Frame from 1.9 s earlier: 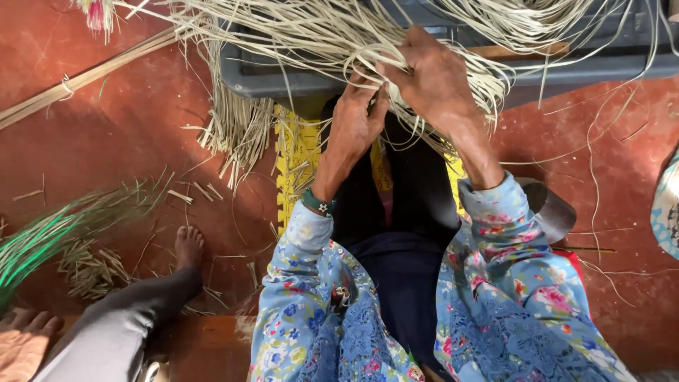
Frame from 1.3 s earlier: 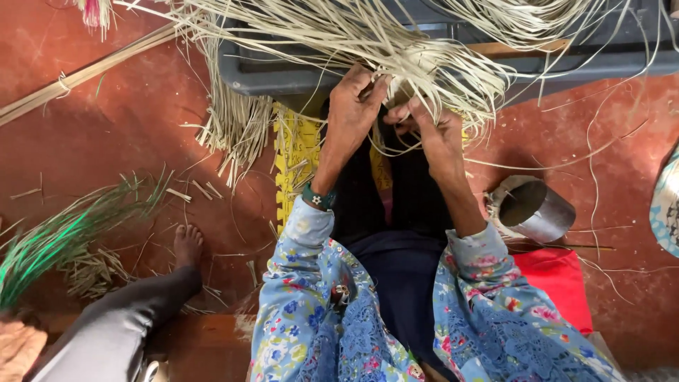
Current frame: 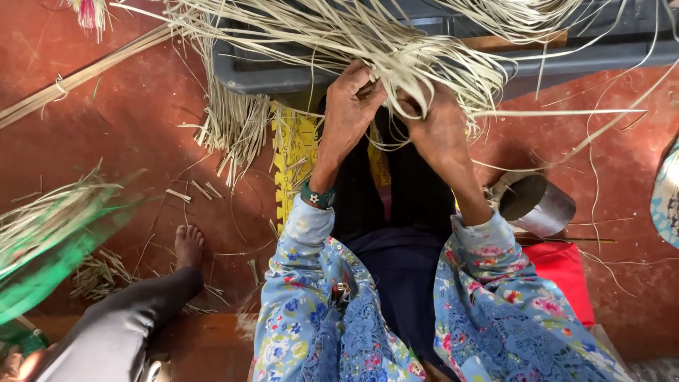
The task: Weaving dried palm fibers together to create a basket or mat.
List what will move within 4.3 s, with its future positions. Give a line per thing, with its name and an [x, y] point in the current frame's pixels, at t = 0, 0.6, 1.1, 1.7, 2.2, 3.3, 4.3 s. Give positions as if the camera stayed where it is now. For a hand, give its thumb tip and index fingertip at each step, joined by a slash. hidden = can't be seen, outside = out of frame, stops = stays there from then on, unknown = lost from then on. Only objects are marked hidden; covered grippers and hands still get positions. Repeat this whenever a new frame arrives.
left hand: [388, 80]/[390, 77] [384, 82]/[382, 79] [385, 94]/[379, 102] [386, 87]/[385, 84] [386, 91]/[386, 81] [384, 83]/[380, 85] [386, 83]/[361, 81]
right hand: [402, 107]/[407, 83] [396, 92]/[399, 62] [381, 128]/[401, 87] [363, 88]/[387, 95] [371, 87]/[379, 60] [380, 128]/[393, 92] [400, 125]/[398, 89]

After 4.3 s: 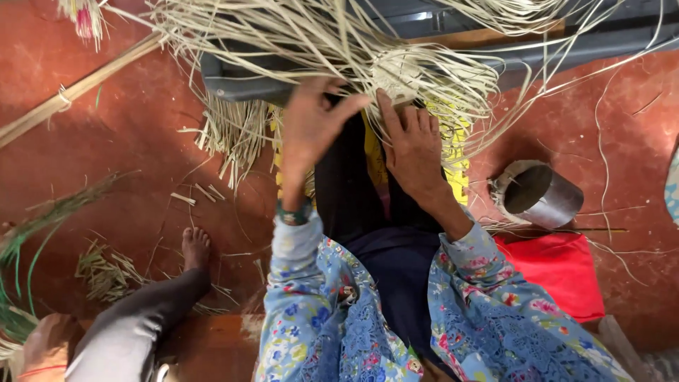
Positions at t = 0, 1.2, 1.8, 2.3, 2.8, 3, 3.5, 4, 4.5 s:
small woven palm basket with long loose fibers: [396, 74] [374, 84] [379, 84] [376, 84] [379, 79] stops
left hand: [367, 91]/[345, 88] [366, 95]/[367, 85] [368, 89]/[358, 106] [365, 89]/[348, 94] [365, 86]/[349, 75] [369, 86]/[362, 79] [365, 87]/[356, 75] [369, 90]/[364, 85] [368, 91]/[365, 74]
right hand: [388, 129]/[383, 94] [373, 88]/[357, 73] [383, 67]/[369, 72] [377, 85]/[358, 78] [382, 78]/[366, 72] [380, 76]/[369, 69] [375, 83]/[367, 82] [377, 88]/[380, 80] [385, 84]/[375, 80]

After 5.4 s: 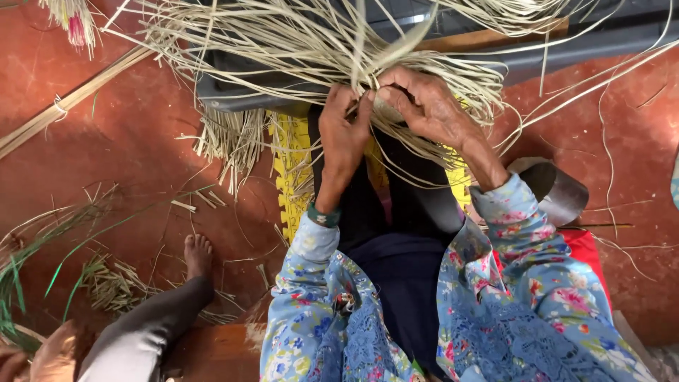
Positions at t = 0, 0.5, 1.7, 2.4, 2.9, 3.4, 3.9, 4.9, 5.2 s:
small woven palm basket with long loose fibers: [388, 91] [398, 95] [386, 97] [383, 99] [389, 101] [390, 104] [394, 104] [397, 112] [395, 116]
left hand: [371, 95]/[366, 101] [374, 92]/[366, 110] [357, 111]/[356, 106] [347, 118]/[363, 117] [355, 119]/[362, 116] [366, 117]/[360, 133] [367, 120]/[359, 136] [367, 131]/[371, 132] [370, 132]/[372, 132]
right hand: [380, 93]/[378, 90] [389, 108]/[380, 99] [399, 110]/[371, 101] [354, 117]/[356, 110] [383, 134]/[383, 143] [392, 139]/[389, 150] [376, 143]/[381, 146] [382, 147]/[381, 148] [378, 152]/[378, 155]

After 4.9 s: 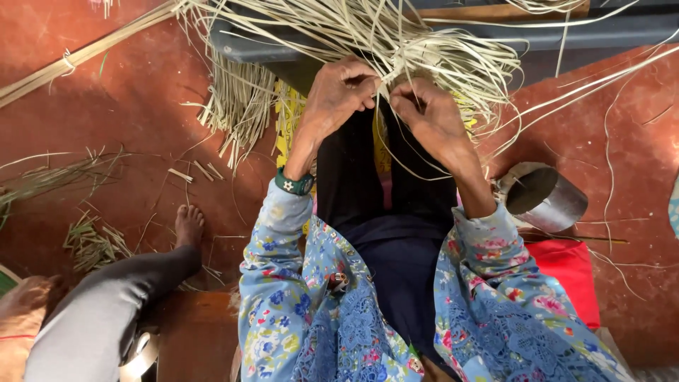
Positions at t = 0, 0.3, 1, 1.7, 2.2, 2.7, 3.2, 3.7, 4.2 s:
small woven palm basket with long loose fibers: [410, 66] [407, 68] [402, 72] [395, 79] [399, 80] [408, 84] [412, 84] [408, 90] [403, 92]
left hand: [377, 84]/[381, 86] [380, 86]/[382, 88] [378, 88]/[382, 90] [381, 94]/[371, 103] [381, 97]/[387, 96] [384, 88]/[384, 93] [390, 92]/[385, 101] [391, 102]/[390, 103] [394, 93]/[385, 103]
right hand: [390, 101]/[389, 102] [386, 104]/[385, 106] [390, 105]/[384, 106] [379, 89]/[377, 83] [396, 109]/[389, 98] [405, 106]/[400, 106] [400, 105]/[405, 101] [393, 86]/[386, 86] [391, 93]/[387, 73]

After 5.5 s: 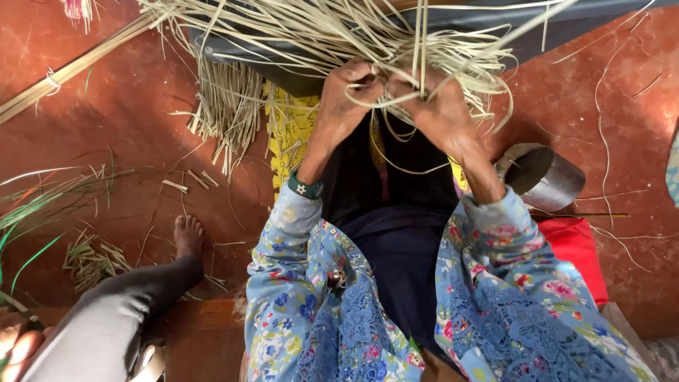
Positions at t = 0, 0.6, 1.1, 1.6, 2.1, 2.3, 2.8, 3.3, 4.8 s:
left hand: [384, 83]/[386, 87] [383, 83]/[394, 65] [395, 87]/[396, 85] [381, 81]/[374, 90] [384, 86]/[380, 92] [384, 89]/[376, 84] [380, 86]/[378, 64] [373, 66]/[373, 61] [370, 77]/[380, 82]
right hand: [390, 94]/[389, 74] [385, 65]/[382, 55] [381, 71]/[387, 61] [402, 83]/[403, 80] [427, 106]/[476, 65] [450, 117]/[462, 90] [384, 125]/[391, 84] [416, 119]/[413, 118] [413, 122]/[409, 119]

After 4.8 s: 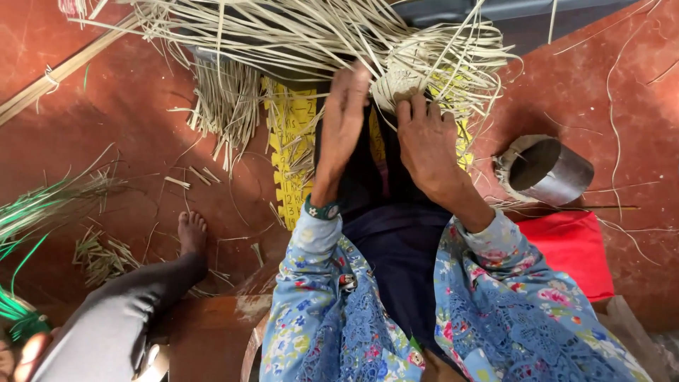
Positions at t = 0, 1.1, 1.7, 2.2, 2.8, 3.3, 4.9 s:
small woven palm basket with long loose fibers: [401, 76] [398, 74] [385, 72] [389, 72] [397, 72] stops
left hand: [362, 75]/[376, 78] [384, 78]/[367, 72] [377, 81]/[365, 77] [375, 73]/[356, 69] [379, 66]/[378, 58] [386, 65]/[382, 66] [386, 59]/[390, 62]
right hand: [411, 118]/[407, 115] [446, 105]/[460, 77] [386, 81]/[360, 48] [381, 80]/[383, 72] [457, 11]/[464, 4] [563, 72]/[597, 41] unknown

